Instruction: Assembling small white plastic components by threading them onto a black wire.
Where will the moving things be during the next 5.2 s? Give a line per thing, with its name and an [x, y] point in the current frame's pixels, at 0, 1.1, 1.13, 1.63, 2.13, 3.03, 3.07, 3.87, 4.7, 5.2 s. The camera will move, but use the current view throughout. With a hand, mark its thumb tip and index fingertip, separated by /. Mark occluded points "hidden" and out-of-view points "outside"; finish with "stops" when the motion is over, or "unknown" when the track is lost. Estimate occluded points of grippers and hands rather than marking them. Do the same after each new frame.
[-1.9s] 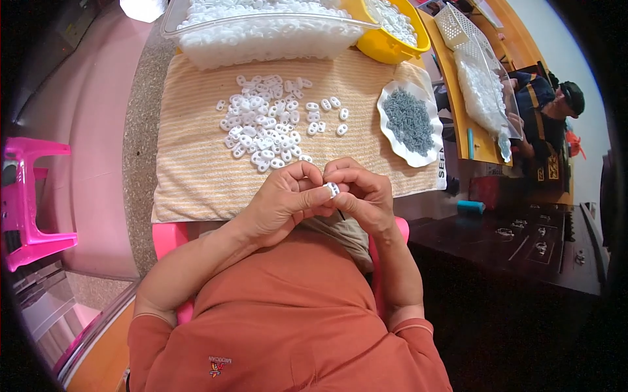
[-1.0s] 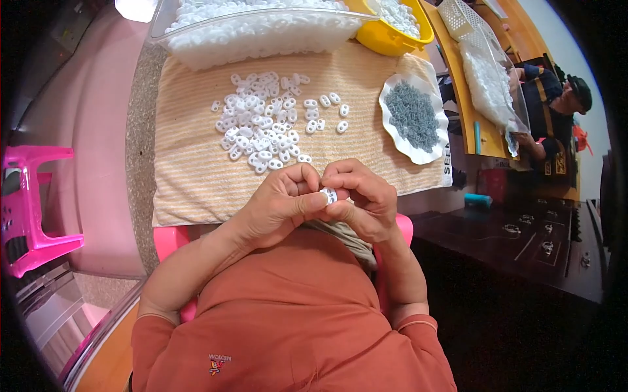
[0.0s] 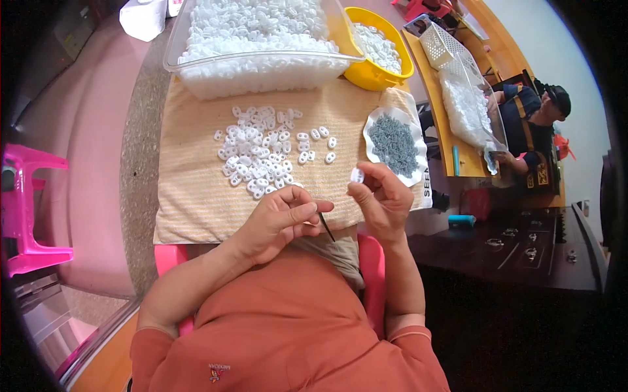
white two-hole plastic insert: [311, 156] [311, 156] [311, 156] [313, 177] [315, 200] [314, 200] [314, 200] [313, 200] [312, 201] hidden
left hand: [310, 205]/[314, 204] [315, 208]/[314, 206] [315, 208]/[314, 206] [306, 193]/[310, 192] [306, 197]/[308, 200] [310, 201]/[310, 195] [310, 202]/[310, 195] [310, 204]/[313, 194] stops
right hand: [351, 185]/[358, 165] [322, 160]/[321, 150] [320, 161]/[320, 151] [325, 166]/[325, 162] [318, 206]/[318, 198] [319, 170]/[319, 158] [318, 169]/[318, 159] [377, 171]/[382, 162] [378, 174]/[385, 168] [380, 175]/[383, 175]

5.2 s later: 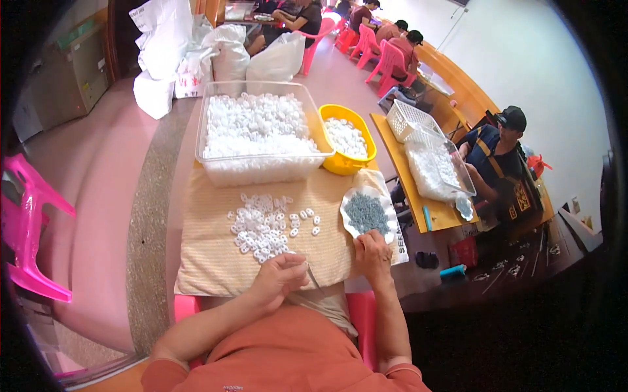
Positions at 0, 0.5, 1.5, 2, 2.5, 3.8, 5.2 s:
thin black tool: [313, 278] [316, 279] [321, 291] [321, 289] hidden hidden [317, 276]
left hand: [304, 267]/[304, 261] [305, 266]/[307, 262] [306, 265]/[315, 270] [307, 264]/[313, 272] [305, 267]/[304, 267] [300, 264]/[296, 267] [317, 248]/[315, 245]
right hand: [359, 241]/[362, 241] [364, 238]/[367, 238] [316, 267]/[312, 267] [314, 266]/[307, 264] [312, 262]/[306, 265] [310, 265]/[308, 264] [341, 245]/[335, 247]

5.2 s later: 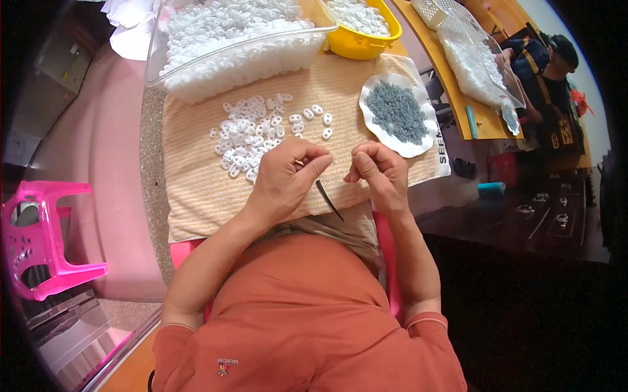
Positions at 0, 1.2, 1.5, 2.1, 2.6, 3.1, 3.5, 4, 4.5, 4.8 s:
white two-hole plastic insert: [298, 163] [324, 179] stops
left hand: [325, 162]/[323, 157] [318, 177]/[324, 173] [317, 178]/[320, 174] stops
right hand: [358, 155]/[351, 157] [333, 174]/[330, 175] [331, 176]/[329, 175] [330, 178]/[328, 177] [328, 178]/[326, 177] [326, 181]/[324, 180] [330, 177]/[327, 178] stops

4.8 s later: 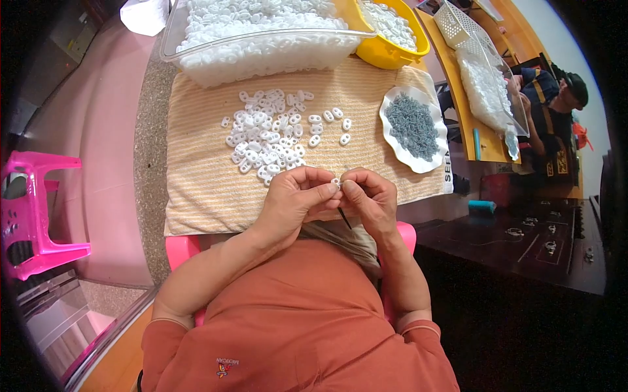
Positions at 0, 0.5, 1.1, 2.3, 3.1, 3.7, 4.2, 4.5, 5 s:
white oval plastic shell: [344, 139] [344, 139] [344, 139] [357, 151] [357, 150] [354, 152] [353, 160] [353, 165] [348, 174]
right hand: [346, 183]/[341, 184] [343, 186]/[340, 187] [358, 173]/[353, 167] [359, 153]/[356, 144] [359, 157]/[357, 143] [364, 158]/[361, 147] [363, 162]/[359, 149] [358, 171]/[353, 154] [350, 181]/[345, 162]

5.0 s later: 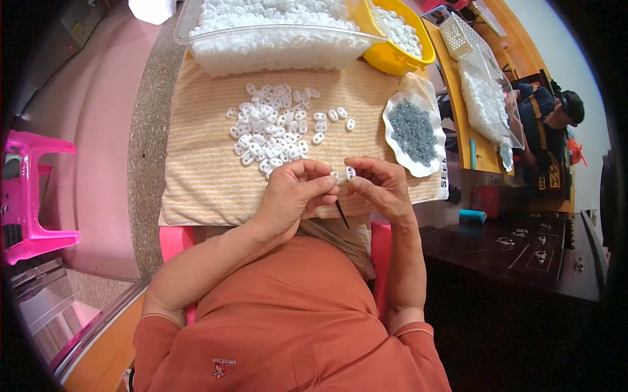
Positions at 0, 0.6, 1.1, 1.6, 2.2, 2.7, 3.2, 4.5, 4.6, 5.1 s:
white oval plastic shell: [350, 172] [349, 173] [349, 173] [347, 176] [345, 179] stops
right hand: [352, 180]/[347, 161] [352, 181]/[345, 163] [352, 182]/[346, 164] [350, 183]/[344, 164] [347, 187]/[340, 168] [347, 188]/[339, 170] [349, 188]/[340, 171] [342, 197]/[336, 177] [340, 199]/[335, 179] [345, 194]/[343, 178]

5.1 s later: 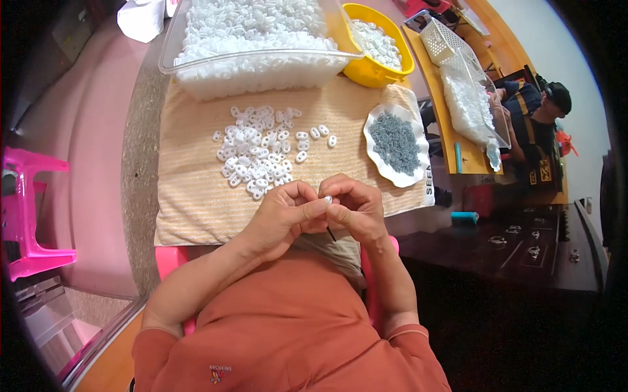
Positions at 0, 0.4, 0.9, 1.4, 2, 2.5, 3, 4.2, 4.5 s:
white two-hole plastic insert: [303, 145] [303, 145] [303, 145] [303, 145] [303, 145] [303, 144] hidden [308, 185] [311, 187]
left hand: [321, 201]/[316, 202] [313, 189]/[315, 195] [308, 184]/[309, 190] [307, 184]/[306, 189] [308, 184]/[308, 188] [311, 186]/[309, 191] [311, 187]/[309, 190] [303, 179]/[305, 179] [306, 183]/[306, 180]
right hand: [328, 210]/[326, 195] [365, 152]/[366, 145] [382, 99]/[382, 89] [339, 171]/[338, 161] [316, 153]/[312, 143] [311, 148]/[312, 140] [308, 145]/[309, 142] [349, 188]/[348, 178] [341, 184]/[338, 173]

